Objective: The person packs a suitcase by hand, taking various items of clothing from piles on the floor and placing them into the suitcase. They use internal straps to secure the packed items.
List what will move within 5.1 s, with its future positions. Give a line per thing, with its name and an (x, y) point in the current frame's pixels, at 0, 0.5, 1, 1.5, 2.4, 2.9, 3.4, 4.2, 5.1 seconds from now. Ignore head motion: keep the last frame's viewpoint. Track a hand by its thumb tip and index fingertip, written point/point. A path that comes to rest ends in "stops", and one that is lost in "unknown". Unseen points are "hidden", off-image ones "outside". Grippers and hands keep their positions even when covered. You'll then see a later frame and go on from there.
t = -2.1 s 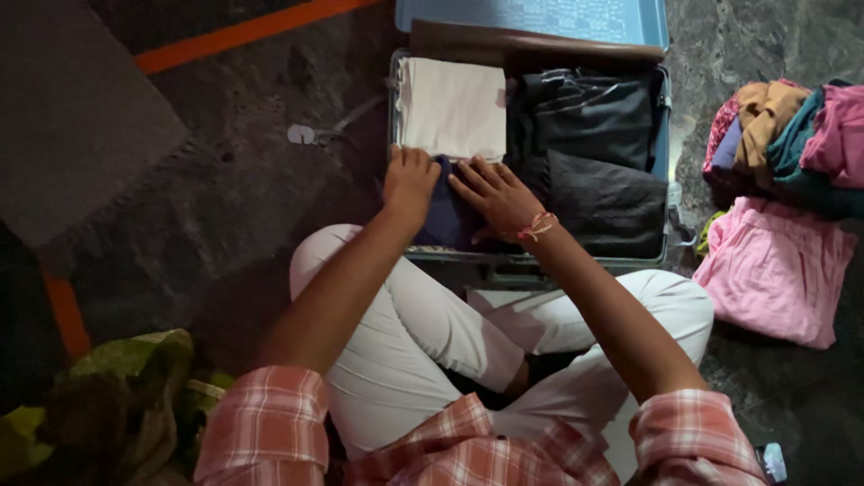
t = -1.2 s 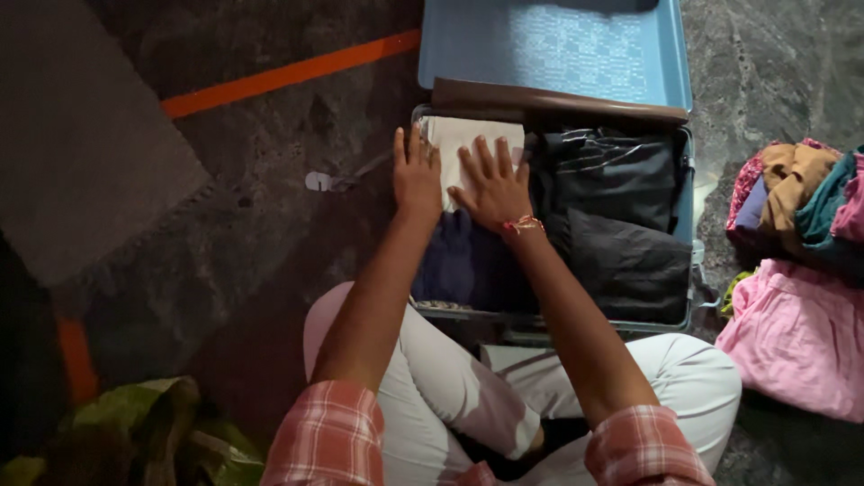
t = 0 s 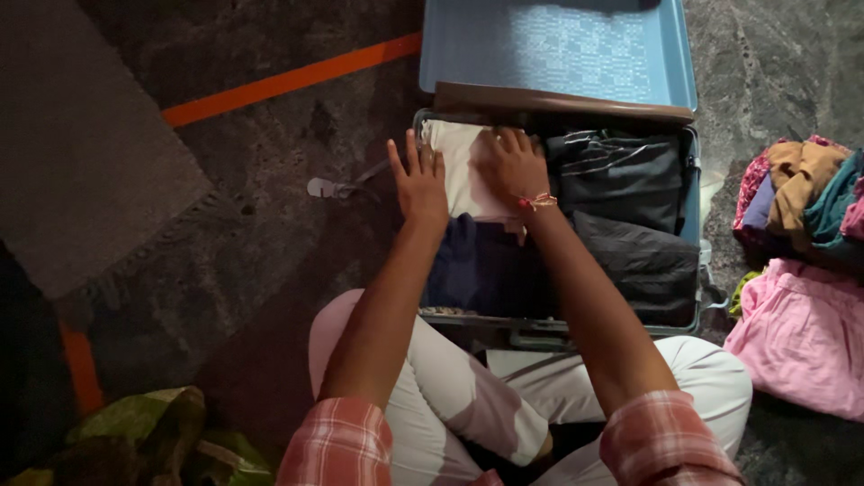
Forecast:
dark pink folded garment: (856, 209) (856, 209) (856, 209) (856, 209) outside outside outside (548, 223) (466, 155)
left hand: (437, 190)/(438, 146) (433, 185)/(447, 134) (439, 184)/(448, 136) (434, 164)/(436, 150) (468, 213)/(470, 177) (477, 213)/(478, 179) (479, 213)/(479, 179) (474, 143)/(509, 159) (429, 166)/(412, 152)
right hand: (474, 164)/(487, 130) (471, 166)/(484, 133) (475, 188)/(489, 147) (576, 244)/(587, 225) outside/(858, 234) outside outside (604, 221)/(577, 208) (481, 126)/(468, 98)

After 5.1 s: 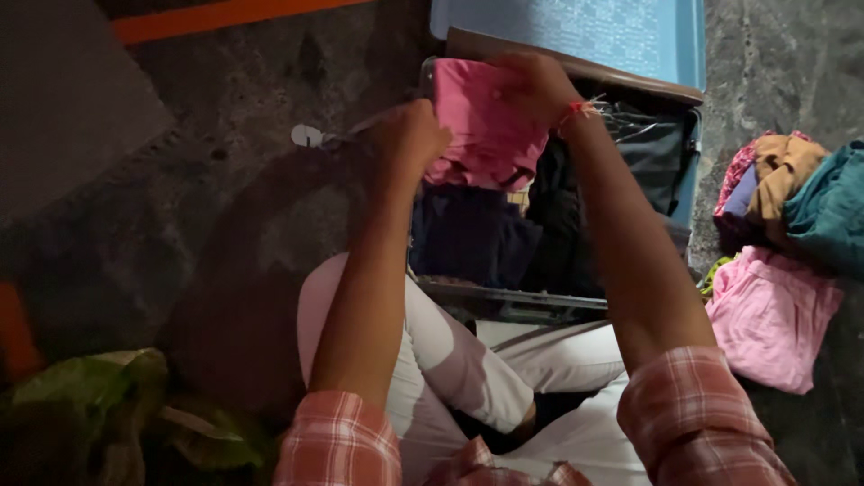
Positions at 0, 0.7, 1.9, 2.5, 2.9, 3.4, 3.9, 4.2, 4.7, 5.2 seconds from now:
dark pink folded garment: (486, 124) (464, 122) (472, 121) stops
left hand: (444, 133)/(426, 116) (429, 124)/(430, 114) (454, 155)/(450, 89) (434, 112)/(442, 80) (441, 155)/(445, 141) (444, 199)/(440, 178) (449, 150)/(451, 80) (459, 135)/(453, 80) (450, 134)/(449, 76) (455, 176)/(453, 111)
right hand: (502, 95)/(491, 64) (465, 138)/(473, 86) (455, 163)/(469, 94) (459, 162)/(471, 99) (475, 181)/(470, 160) (487, 191)/(470, 171) (462, 134)/(481, 87) (459, 137)/(478, 86) (453, 129)/(478, 81) (489, 175)/(502, 129)

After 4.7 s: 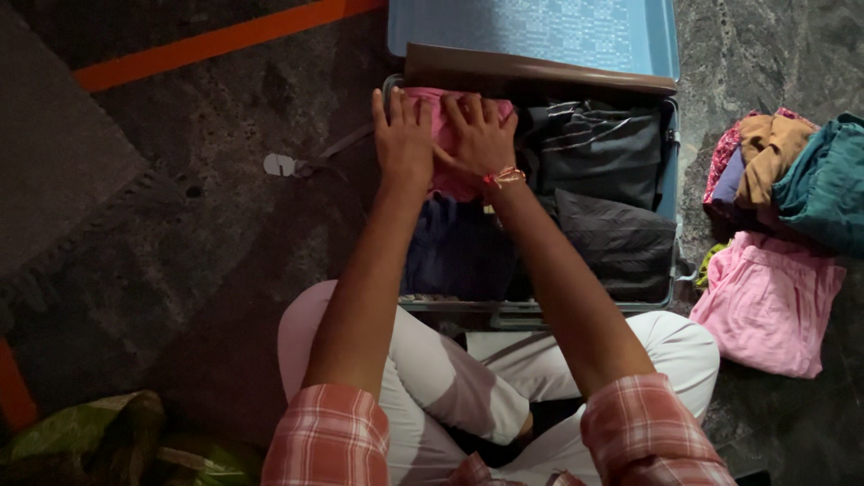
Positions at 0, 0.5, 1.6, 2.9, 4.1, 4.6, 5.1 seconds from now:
teal folded garment: (823, 181) (823, 181) (823, 181) (823, 181) (819, 187) (851, 173) (686, 153)
left hand: (429, 151)/(422, 95) (437, 192)/(429, 128) (434, 227)/(447, 146) (441, 220)/(447, 151) (448, 225)/(450, 155) (455, 220)/(455, 157) (454, 212)/(454, 162)
right hand: (430, 147)/(450, 97) (469, 189)/(478, 142) (579, 235)/(604, 197) (682, 197)/(690, 188) (820, 202)/(798, 208) outside/(856, 179) (705, 191)/(713, 173)

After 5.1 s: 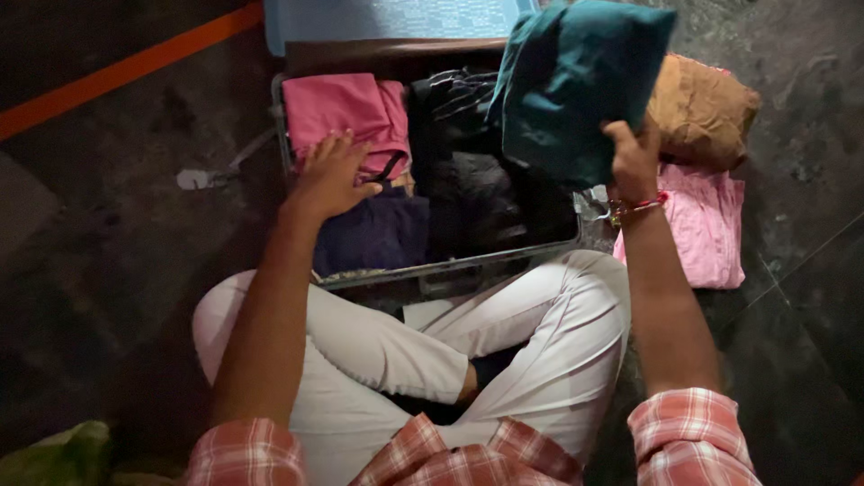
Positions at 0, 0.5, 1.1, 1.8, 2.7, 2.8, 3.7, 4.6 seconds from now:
teal folded garment: (581, 89) (492, 170) (503, 178) (501, 176) (505, 180) (505, 182) (500, 186) (497, 186)
left hand: (376, 192)/(367, 141) (376, 198)/(368, 145) (497, 187)/(502, 147) (499, 185)/(491, 145) (502, 171)/(488, 130) (502, 170)/(487, 128) (494, 165)/(483, 138) (458, 247)/(476, 163)
right hand: (609, 124)/(614, 104) (505, 206)/(487, 181) (500, 192)/(505, 148) (497, 187)/(496, 144) (503, 181)/(515, 132) (503, 182)/(513, 133) (499, 171)/(509, 137) (538, 240)/(519, 157)

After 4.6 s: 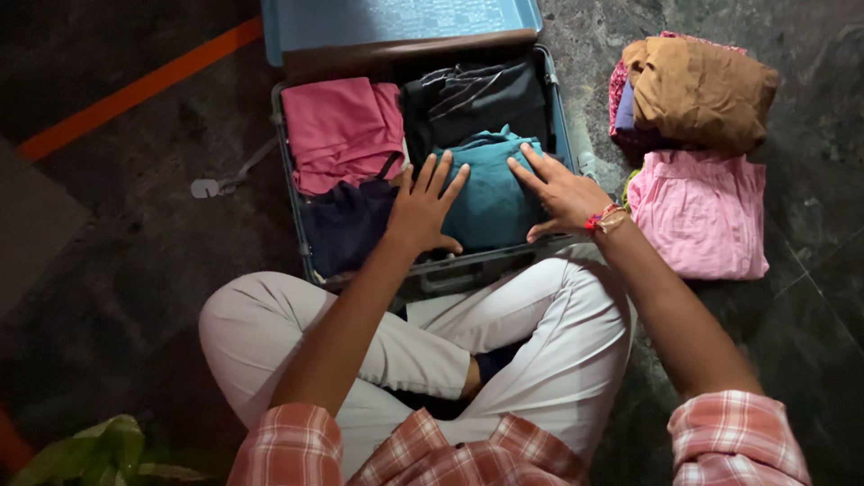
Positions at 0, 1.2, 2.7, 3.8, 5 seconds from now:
left hand: (455, 252)/(467, 167) (478, 175)/(472, 147) (476, 114)/(452, 64) (468, 121)/(449, 67) (476, 192)/(470, 158)
right hand: (535, 243)/(510, 159) (488, 176)/(492, 144) (476, 110)/(491, 59) (483, 114)/(495, 70) (467, 181)/(471, 140)

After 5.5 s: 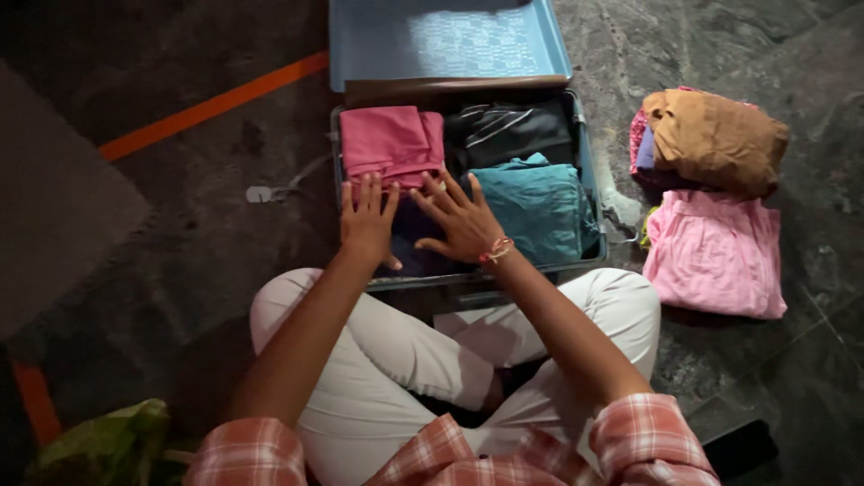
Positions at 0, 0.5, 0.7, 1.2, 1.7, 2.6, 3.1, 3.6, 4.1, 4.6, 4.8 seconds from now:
grey suitcase strap with buckle: (265, 194) (265, 194) (265, 194) (265, 194) (267, 193) (252, 169) (478, 185) (458, 186) (466, 192) stops
grey suitcase strap with buckle: (612, 216) (612, 216) (612, 216) (612, 216) (612, 216) (591, 194) (603, 202) (648, 165) (515, 194) stops
left hand: (398, 268)/(395, 182) (404, 249)/(390, 187) (391, 197)/(373, 156) (392, 167)/(378, 136) (265, 217)/(252, 186) (240, 160)/(235, 164) (469, 184)/(477, 156) (467, 182)/(466, 164) (472, 202)/(470, 173) (475, 197)/(470, 188) (472, 195)/(468, 186)
right hand: (417, 242)/(416, 190) (405, 242)/(404, 195) (404, 209)/(407, 166) (401, 184)/(401, 141) (400, 188)/(403, 145) (600, 174)/(602, 174) (606, 191)/(608, 187) (651, 167)/(654, 166) (508, 203)/(516, 175) (516, 192)/(512, 191) (510, 197)/(503, 200)

